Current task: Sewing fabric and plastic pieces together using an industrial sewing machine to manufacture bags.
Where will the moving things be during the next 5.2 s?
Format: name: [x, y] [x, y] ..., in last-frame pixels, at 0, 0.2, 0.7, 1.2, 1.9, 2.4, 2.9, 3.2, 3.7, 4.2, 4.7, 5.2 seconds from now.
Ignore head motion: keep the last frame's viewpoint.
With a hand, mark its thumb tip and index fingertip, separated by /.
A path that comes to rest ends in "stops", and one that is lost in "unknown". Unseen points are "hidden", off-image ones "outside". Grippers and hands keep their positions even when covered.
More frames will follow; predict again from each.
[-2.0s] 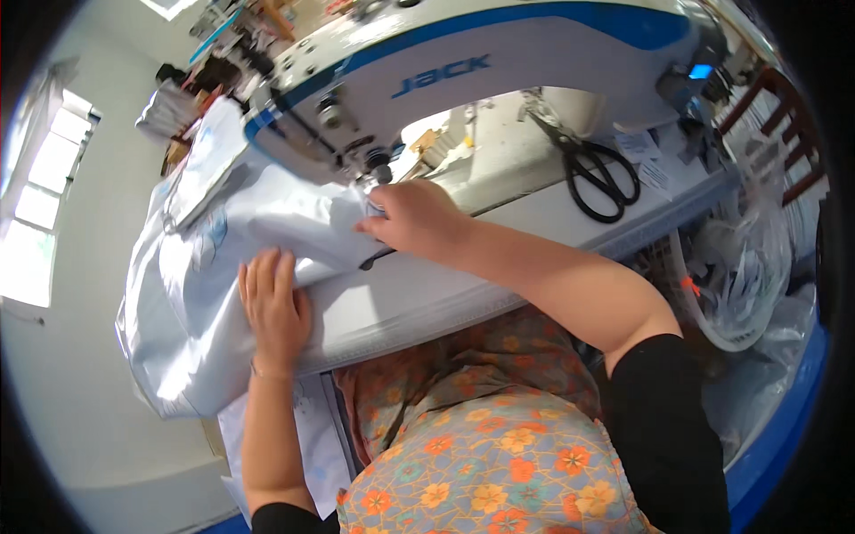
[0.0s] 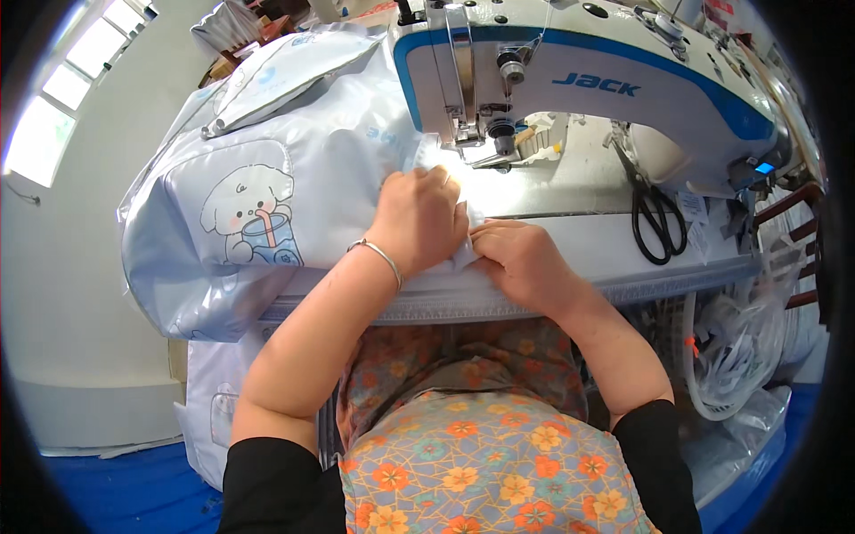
white printed fabric cover with clear plastic panel: [274, 187] [276, 185] [260, 176] [250, 170] [222, 212] [275, 247] [262, 264] [264, 256] [278, 247] [276, 236] [270, 218] [306, 217]
left hand: [460, 206]/[449, 200] [458, 206]/[447, 199] [438, 195]/[440, 182] [405, 61]/[395, 76] [75, 327]/[66, 324] [323, 390]/[317, 372] [355, 469]/[375, 438] [418, 334]/[406, 286] [421, 308]/[415, 272] [452, 299]/[459, 265] [459, 218]/[461, 195] [463, 247]/[475, 217]
right hand: [477, 267]/[477, 255] [480, 265]/[481, 252] [474, 242]/[477, 227] [458, 280]/[454, 274] [443, 249]/[426, 237] [449, 350]/[425, 347] [445, 355]/[426, 346] [446, 355]/[431, 347] [468, 344]/[450, 339] [481, 327]/[460, 313] [488, 317]/[468, 295] [488, 334]/[469, 312]

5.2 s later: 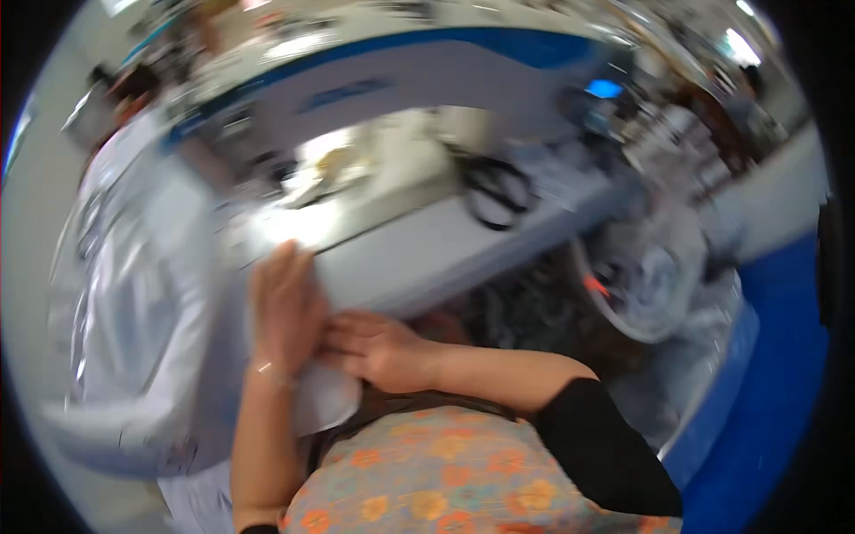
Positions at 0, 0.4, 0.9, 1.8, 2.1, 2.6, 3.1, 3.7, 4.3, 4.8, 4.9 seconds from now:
white printed fabric cover with clear plastic panel: [167, 307] [154, 310] [149, 312] [153, 317] [153, 317] [153, 317] [149, 323] [155, 309] [154, 304] [144, 311] [144, 309]
short grey strap with black buckle: hidden [613, 275] [597, 268] [381, 328] [306, 317] [295, 321] [268, 252] hidden hidden hidden hidden
left hand: [309, 285]/[309, 254] [292, 284]/[295, 255] [281, 288]/[290, 258] [387, 320]/[383, 294] [310, 301]/[310, 292] [304, 307]/[317, 295] [264, 252]/[263, 243] [292, 247]/[289, 227] [291, 248]/[288, 241] [275, 247]/[282, 225] [275, 246]/[282, 225]
right hand: [362, 356]/[334, 344] [613, 262]/[613, 257] [596, 273]/[596, 272] [410, 306]/[398, 298] [367, 303]/[361, 295] [356, 295]/[352, 293] [302, 233]/[313, 235] [311, 222]/[304, 219] [341, 176]/[336, 171] [558, 163]/[559, 156] [554, 164]/[556, 155]

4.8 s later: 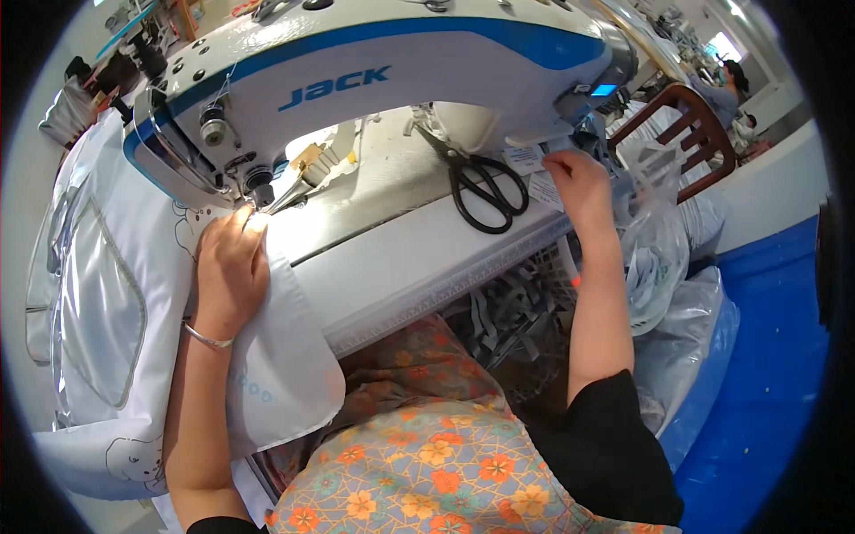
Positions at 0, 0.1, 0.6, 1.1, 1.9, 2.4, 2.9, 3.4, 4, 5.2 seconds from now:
white printed fabric cover with clear plastic panel: [120, 314] [120, 311] [124, 332] [126, 350] [125, 341] [132, 328] [131, 314] [129, 325] [147, 364] [157, 402]
short grey strap with black buckle: hidden hidden hidden [201, 242] [201, 242] [177, 234] [159, 206] [138, 223] hidden hidden
small white printed label: [545, 190] [546, 190] [478, 196] [273, 238] [260, 231] [233, 224] [199, 192] hidden hidden hidden
left hand: [255, 244]/[263, 221] [255, 243]/[263, 220] [251, 257]/[247, 248] [265, 268]/[262, 260] [267, 266]/[260, 242] [273, 421]/[274, 391] [197, 387]/[207, 351] [205, 369]/[201, 336] [313, 365]/[309, 367] [299, 369]/[283, 319]
right hand: [548, 161]/[549, 153] [543, 162]/[545, 153] [486, 216]/[484, 206] [308, 246]/[289, 237] [303, 250]/[270, 241] [303, 256]/[271, 244] [304, 263]/[275, 254] [286, 269]/[266, 254] [302, 278]/[271, 260] [372, 477]/[355, 482]

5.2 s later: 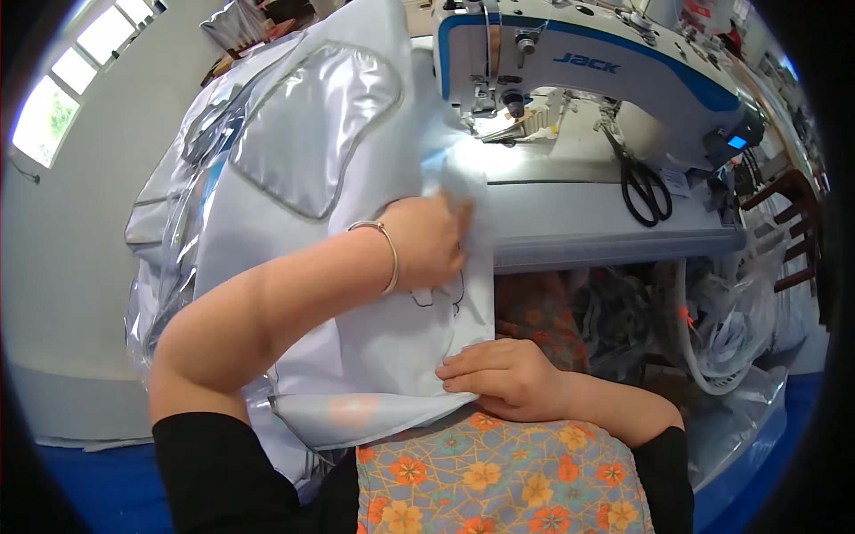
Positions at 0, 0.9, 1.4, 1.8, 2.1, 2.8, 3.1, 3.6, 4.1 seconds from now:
white printed fabric cover with clear plastic panel: [314, 220] [325, 159] [337, 133] [325, 137] [330, 136] [332, 144] [337, 134] [312, 128] [334, 129]
short grey strap with black buckle: hidden hidden [389, 31] [385, 26] [395, 26] [382, 18] [370, 15] [355, 20] [366, 18]
left hand: [464, 259]/[468, 217] [457, 211]/[469, 178] [458, 171]/[462, 163] [454, 153]/[459, 153] [465, 173]/[468, 167] [466, 191]/[480, 168] [472, 186]/[477, 178] [460, 154]/[462, 152] [447, 158]/[469, 147]
right hand: [468, 393]/[454, 385] [483, 263]/[462, 250] [484, 199]/[470, 186] [460, 214]/[448, 189] [402, 280]/[395, 261] [464, 258]/[457, 254] [473, 214]/[469, 210] [412, 234]/[399, 212] [464, 307]/[452, 284]

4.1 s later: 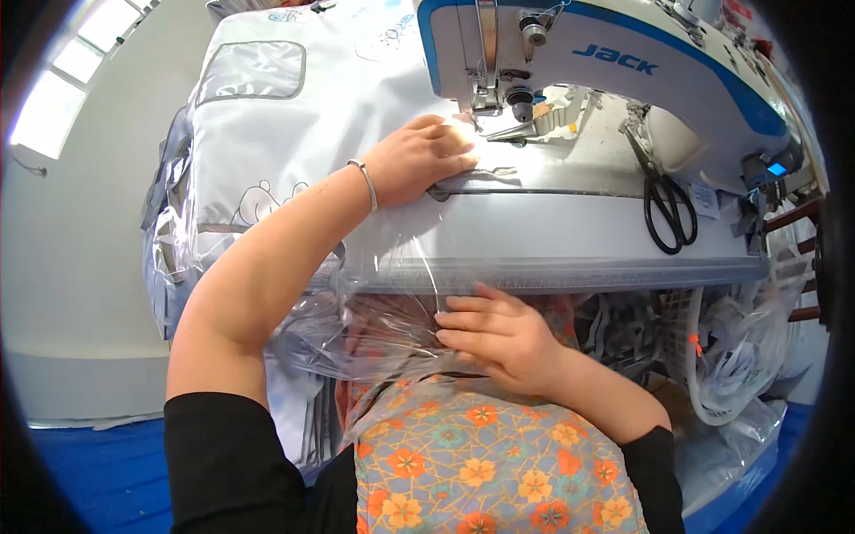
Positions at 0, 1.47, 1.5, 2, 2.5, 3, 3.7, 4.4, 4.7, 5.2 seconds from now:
white printed fabric cover with clear plastic panel: [301, 154] [311, 153] [311, 153] [308, 154] [315, 172] [301, 175] [246, 251] [256, 230] [270, 244] [275, 221]
left hand: [443, 165]/[469, 151] [464, 167]/[486, 151] [464, 166]/[486, 150] [463, 158]/[485, 148] [251, 193]/[247, 163] [203, 307]/[215, 306] [107, 353]/[113, 337] [113, 343]/[117, 331] [126, 331]/[135, 325] [101, 333]/[106, 324]
right hand: [454, 357]/[441, 337] [459, 315]/[452, 300] [460, 314]/[453, 300] [472, 288]/[465, 275] [491, 253]/[477, 241] [401, 317]/[394, 309] [384, 324]/[385, 328] [317, 379]/[310, 372] [462, 509]/[459, 504] [464, 328]/[460, 306]

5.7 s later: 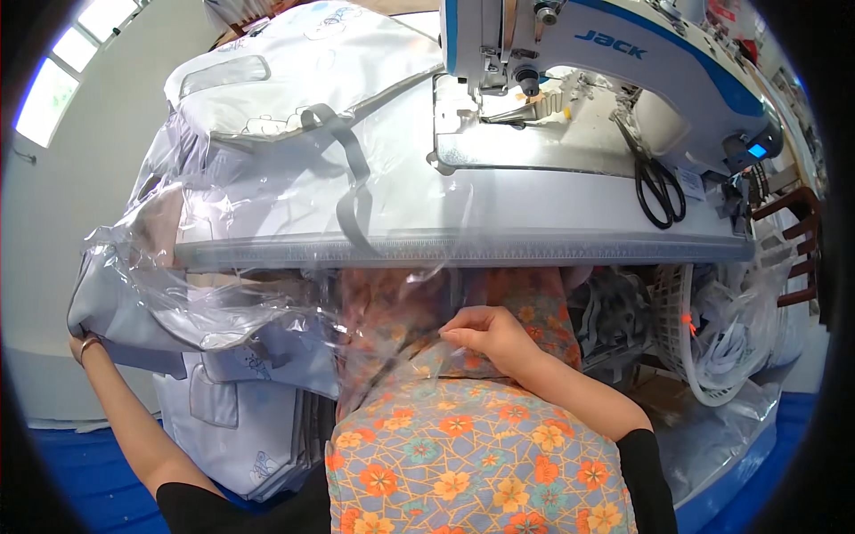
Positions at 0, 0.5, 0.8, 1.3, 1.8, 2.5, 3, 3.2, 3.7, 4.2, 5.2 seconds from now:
white printed fabric cover with clear plastic panel: [267, 187] [265, 168] [270, 158] [267, 191] [255, 217] [257, 199] [263, 191] [264, 193] [284, 191] [296, 171] [313, 155]
left hand: [73, 317]/[77, 310] [53, 271]/[59, 269] [46, 236]/[52, 231] [61, 223]/[70, 212] [100, 230]/[107, 233] [96, 228]/[106, 229] [92, 201]/[101, 203] [93, 193]/[98, 193] [458, 249]/[474, 195] [469, 199]/[483, 160] [476, 157]/[472, 139]
right hand: [447, 332]/[442, 336] [461, 304]/[441, 302] [458, 290]/[438, 288] [375, 318]/[370, 312] [442, 413]/[418, 419] [467, 322]/[464, 333] [429, 323]/[417, 299] [387, 326]/[372, 305] [423, 330]/[408, 314] [410, 330]/[400, 323] [496, 268]/[481, 239]

